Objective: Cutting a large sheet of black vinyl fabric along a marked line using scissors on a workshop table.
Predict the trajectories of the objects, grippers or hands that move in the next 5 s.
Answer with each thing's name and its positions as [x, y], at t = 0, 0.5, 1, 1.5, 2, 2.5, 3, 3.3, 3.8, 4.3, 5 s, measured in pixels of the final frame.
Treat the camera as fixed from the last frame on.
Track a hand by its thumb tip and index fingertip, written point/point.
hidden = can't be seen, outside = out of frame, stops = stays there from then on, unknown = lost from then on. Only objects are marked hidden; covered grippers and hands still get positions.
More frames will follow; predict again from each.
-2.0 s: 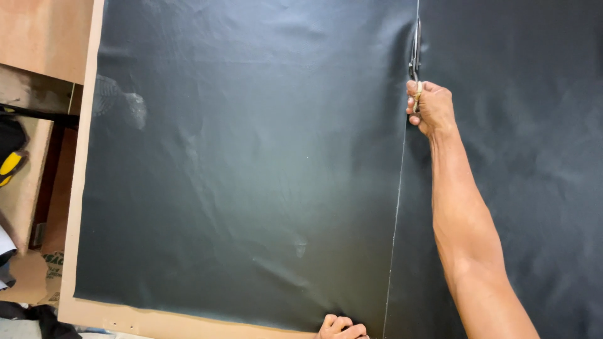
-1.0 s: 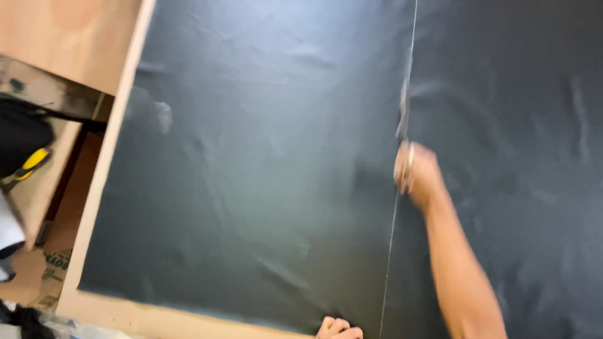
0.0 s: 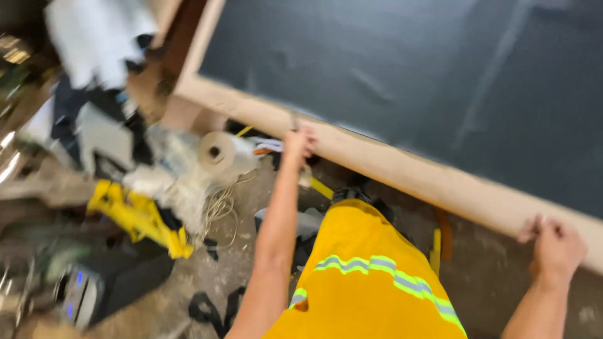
metal scissors with wrapped handles: [298, 141] [296, 109] [298, 114] [276, 190] [280, 169] [285, 147] [278, 156] [261, 200] [311, 188] [429, 201] [469, 255]
large black vinyl sheet: [433, 85] [448, 36] [496, 35] [449, 99] [450, 122] [480, 65] [458, 95] [434, 130] [429, 135] [443, 114] [418, 132]
left hand: [311, 129]/[316, 138] [306, 103]/[308, 116] [306, 113]/[306, 125] [284, 187]/[283, 195] [272, 219]/[265, 222] [295, 138]/[298, 150] [287, 152]/[287, 161] [272, 192]/[270, 199] [329, 189]/[310, 188] [451, 198]/[439, 206] [415, 211]/[414, 203]
right hand: [536, 216]/[526, 223] [577, 189]/[578, 207] [578, 200]/[559, 220] unknown

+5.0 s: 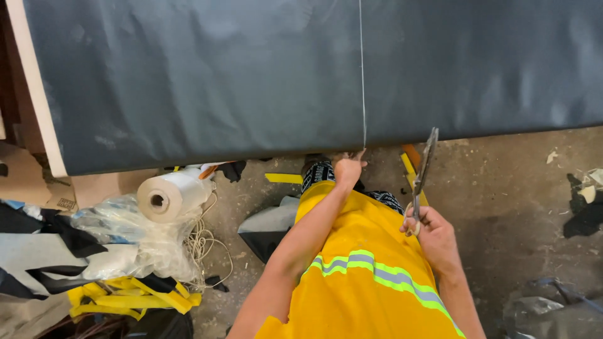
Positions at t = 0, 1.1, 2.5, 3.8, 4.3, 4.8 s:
metal scissors with wrapped handles: [420, 181] [380, 195] [362, 129] [361, 102] [360, 98] [360, 97]
large black vinyl sheet: [325, 77] [322, 85] [320, 69] [319, 62] stops
left hand: [363, 155]/[359, 147] [349, 178]/[341, 186] stops
right hand: [408, 217]/[409, 213] [383, 223]/[381, 227] [360, 156]/[360, 165] [357, 128]/[359, 139] [355, 123]/[358, 136] [357, 122]/[359, 132]

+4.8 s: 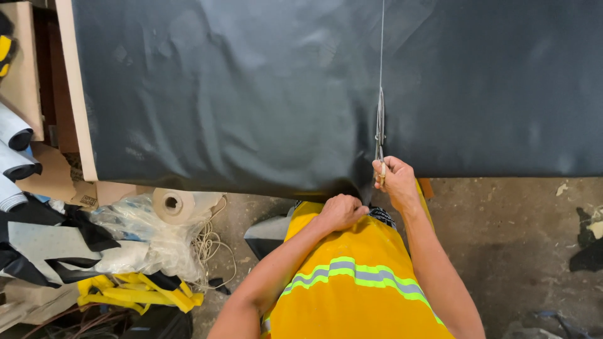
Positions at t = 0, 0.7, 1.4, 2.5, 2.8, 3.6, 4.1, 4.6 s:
metal scissors with wrapped handles: [380, 137] [381, 115] [383, 86] [385, 47] [384, 40] [386, 6] outside outside
large black vinyl sheet: [344, 94] [342, 63] stops
left hand: [367, 210]/[354, 218] [359, 152]/[365, 127] [361, 148]/[368, 123] unknown
right hand: [375, 160]/[377, 169] [375, 139]/[377, 149] [377, 112]/[379, 122] [381, 72]/[382, 83] [377, 68]/[379, 78] [380, 31]/[382, 43] outside/[384, 6] outside

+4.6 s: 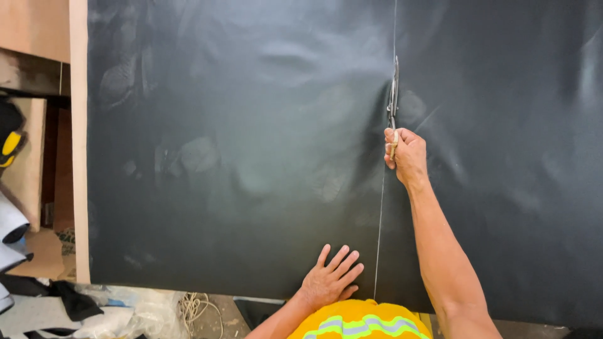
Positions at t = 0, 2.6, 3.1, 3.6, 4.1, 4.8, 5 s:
metal scissors with wrapped handles: [392, 108] outside outside outside [354, 223] [232, 318] [234, 287]
large black vinyl sheet: [347, 149] [347, 149] [347, 149] [347, 149] [347, 149] [366, 137] [365, 144]
right hand: [387, 128]/[391, 144] outside/[395, 4] outside outside [363, 254]/[370, 258] [469, 302]/[456, 313] [475, 311]/[469, 328]

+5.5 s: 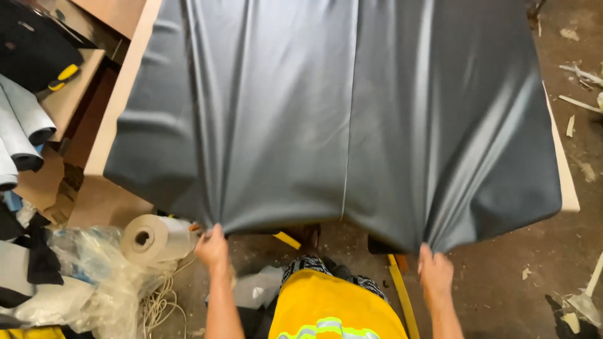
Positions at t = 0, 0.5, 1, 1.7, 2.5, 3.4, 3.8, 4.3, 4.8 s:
metal scissors with wrapped handles: [206, 235] [207, 213] [208, 190] [207, 268] [337, 228] [398, 235] [384, 222] [360, 186] [361, 156]
large black vinyl sheet: [339, 127] [343, 146] [344, 125] [340, 132] [344, 146] [347, 140] [346, 139] [341, 103] [336, 102]
left hand: [215, 227]/[218, 234] [228, 307]/[222, 299] [212, 176]/[218, 193] [212, 252]/[218, 266] [339, 206]/[341, 219] [352, 203]/[335, 208] [337, 211]/[327, 217] [326, 215]/[314, 215] [336, 212]/[325, 218]
right hand: [418, 258]/[423, 259] [420, 327]/[425, 323] [421, 190]/[414, 205] [410, 262]/[413, 280] [346, 268]/[340, 262] [389, 265]/[386, 266] [382, 253]/[377, 255] [363, 205]/[360, 211] [359, 177]/[358, 182]

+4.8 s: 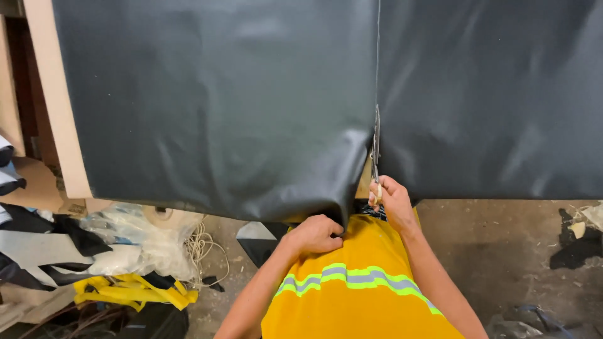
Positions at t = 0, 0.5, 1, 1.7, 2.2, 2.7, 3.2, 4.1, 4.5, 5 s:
metal scissors with wrapped handles: [375, 155] [377, 154] [377, 153] [377, 145] [376, 132] [378, 106] [379, 75] [380, 44] [381, 45] [381, 26]
large black vinyl sheet: [339, 105] [337, 110] [334, 110] [333, 110] [329, 108] [333, 101] [332, 94] [342, 58] stops
left hand: [346, 244]/[335, 245] [346, 240]/[337, 242] [343, 240]/[338, 242] [344, 240]/[335, 242] [343, 241]/[332, 243] [346, 241]/[336, 244] [347, 237]/[335, 239] [357, 147]/[353, 139] [369, 129]/[383, 105] [369, 125]/[384, 99]
right hand: [372, 185]/[371, 191] [374, 185]/[373, 190] [372, 184]/[371, 189] [370, 175]/[371, 183] [371, 161]/[372, 170] [372, 131]/[372, 142] [374, 102]/[375, 114] [377, 70]/[378, 82] [377, 73]/[376, 85] [376, 56]/[376, 67]

